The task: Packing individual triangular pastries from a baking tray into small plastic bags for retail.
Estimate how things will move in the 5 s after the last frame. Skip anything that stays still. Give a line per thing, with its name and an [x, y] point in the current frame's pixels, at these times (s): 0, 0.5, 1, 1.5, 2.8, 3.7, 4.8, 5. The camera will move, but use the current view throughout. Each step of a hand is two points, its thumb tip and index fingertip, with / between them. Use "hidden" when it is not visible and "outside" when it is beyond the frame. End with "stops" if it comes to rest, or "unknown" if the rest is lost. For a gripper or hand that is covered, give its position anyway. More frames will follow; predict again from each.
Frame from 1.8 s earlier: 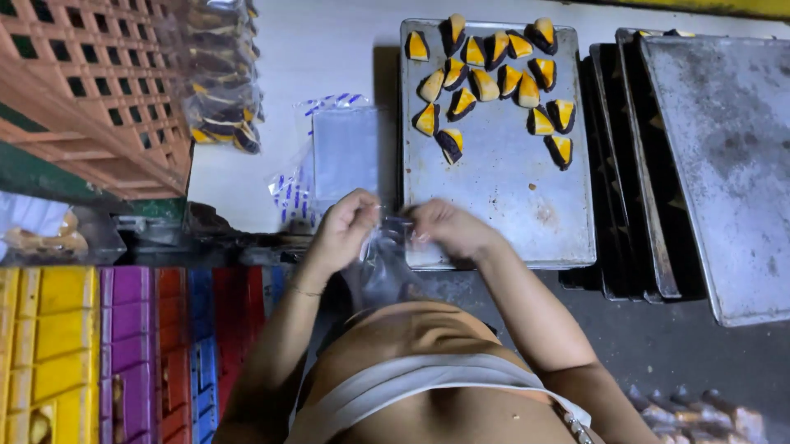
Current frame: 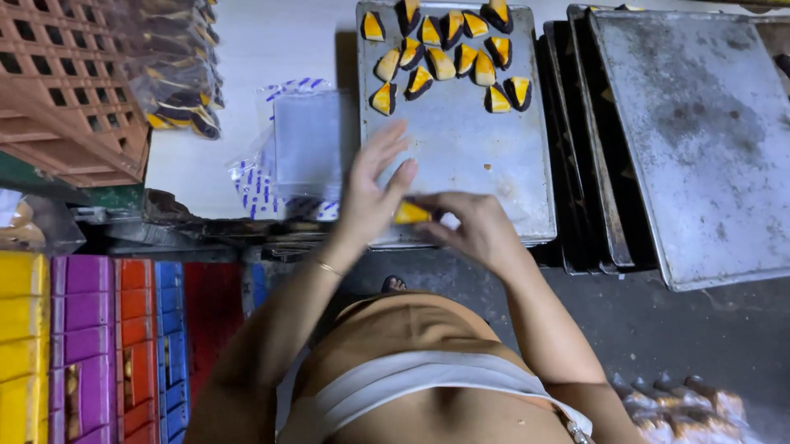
clear plastic bag: [438, 217] [299, 203] [268, 190] [300, 194] [306, 194] [301, 165] [174, 124] [175, 128]
triangular chocolate-edged pastry: [413, 212] [302, 212] [271, 204] [304, 203] [309, 229] [304, 195] hidden hidden
triangular chocolate-edged pastry: [422, 210] [299, 198] [269, 185] [303, 184] [311, 214] [291, 175] hidden hidden
triangular chocolate-edged pastry: [384, 99] [384, 99] [399, 124] [399, 130] [279, 181] [283, 149] hidden hidden
triangular chocolate-edged pastry: [418, 83] [418, 83] [418, 83] [406, 125] [285, 173] [289, 140] hidden hidden
triangular chocolate-edged pastry: [497, 99] [497, 99] [497, 99] [497, 99] [462, 116] [342, 154] hidden hidden
triangular chocolate-edged pastry: [518, 92] [518, 92] [518, 92] [518, 92] [518, 81] [359, 151] hidden hidden
left hand: [429, 190]/[435, 172] [296, 171]/[293, 173] [262, 163]/[267, 167] [292, 163]/[296, 166] [296, 181]/[304, 187] [306, 146]/[300, 140] [181, 144]/[180, 145] [291, 155]/[291, 152]
right hand: [419, 234]/[414, 215] [354, 178]/[343, 167] [387, 133]/[398, 125] [404, 136]/[413, 115] [474, 100]/[482, 96] [316, 161]/[317, 128] [196, 112]/[185, 97] [250, 84]/[254, 68]

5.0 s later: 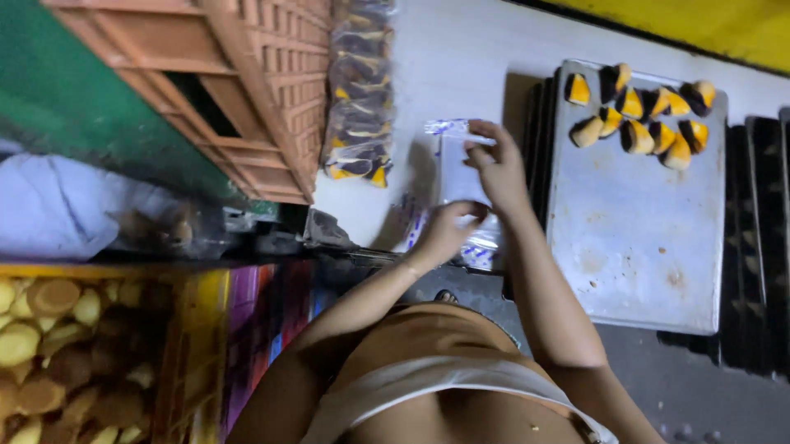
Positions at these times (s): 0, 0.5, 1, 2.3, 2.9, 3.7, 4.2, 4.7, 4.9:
clear plastic bag: hidden [483, 167] [529, 194] [531, 240] [552, 262] [604, 308] [710, 313] [563, 258] [486, 230]
triangular chocolate-edged pastry: [586, 131] [586, 131] [586, 131] [586, 131] [586, 131] [583, 231] [598, 272] [497, 264] [451, 244]
triangular chocolate-edged pastry: [636, 137] [636, 137] [636, 137] [657, 193] [638, 207] [634, 240] [658, 289] [540, 264] [489, 239]
triangular chocolate-edged pastry: [609, 121] [609, 121] [609, 121] [609, 121] [609, 121] [609, 121] [609, 121] [609, 121] [592, 118]
left hand: [476, 214]/[476, 210] [495, 198]/[491, 199] [490, 216]/[478, 226] [498, 231]/[529, 215] [525, 240]/[563, 228] [580, 286]/[599, 274] [724, 276]/[727, 246] [546, 228]/[543, 231] [500, 212]/[500, 213]
right hand: [465, 144]/[470, 126] [504, 206]/[503, 189] [610, 169]/[621, 188] [639, 199]/[675, 185] [644, 226]/[652, 200] [637, 277]/[648, 245] [669, 322]/[681, 293] [594, 278]/[591, 261] [610, 131]/[619, 109]

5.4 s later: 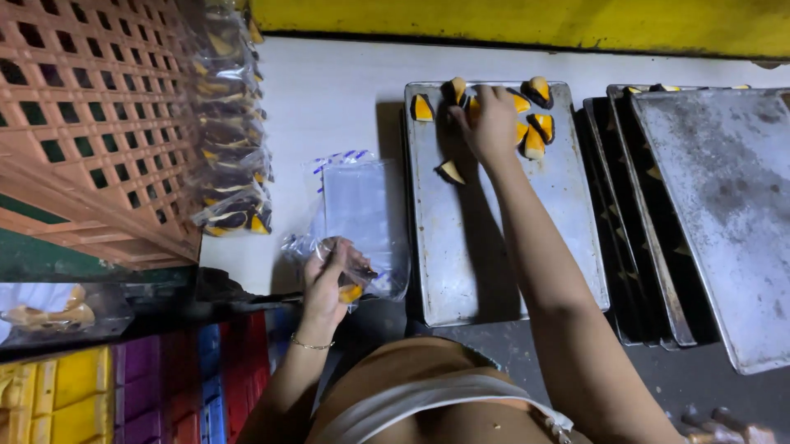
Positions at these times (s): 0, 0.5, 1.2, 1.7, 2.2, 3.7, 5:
clear plastic bag: [346, 264] [385, 280] [474, 305] [338, 286] [332, 250] [216, 276] [238, 243]
clear plastic bag: hidden hidden hidden hidden hidden [347, 207] [424, 245]
triangular chocolate-edged pastry: [351, 291] [389, 282] [452, 299] [353, 302] [346, 279] hidden hidden
triangular chocolate-edged pastry: [358, 274] [386, 273] [454, 289] [354, 291] [348, 267] hidden hidden
triangular chocolate-edged pastry: [451, 171] [456, 168] [420, 260] [320, 271] [316, 247] hidden hidden
triangular chocolate-edged pastry: [457, 91] [461, 160] [426, 250] [324, 260] [321, 234] hidden hidden
triangular chocolate-edged pastry: [474, 104] [474, 104] [474, 104] [447, 144] [459, 143] hidden hidden
triangular chocolate-edged pastry: [422, 107] [422, 107] [422, 107] [422, 107] [455, 102] hidden hidden
left hand: [339, 247]/[345, 246] [369, 240]/[370, 238] [459, 264]/[444, 246] [345, 268]/[345, 255] [337, 244]/[341, 232] [215, 268]/[220, 275] [401, 250]/[407, 263]
right hand: [452, 114]/[471, 92] [463, 184]/[470, 155] [463, 273]/[453, 258] [458, 141]/[459, 129] [445, 119]/[446, 101] [252, 235]/[256, 234] [423, 204]/[424, 210]

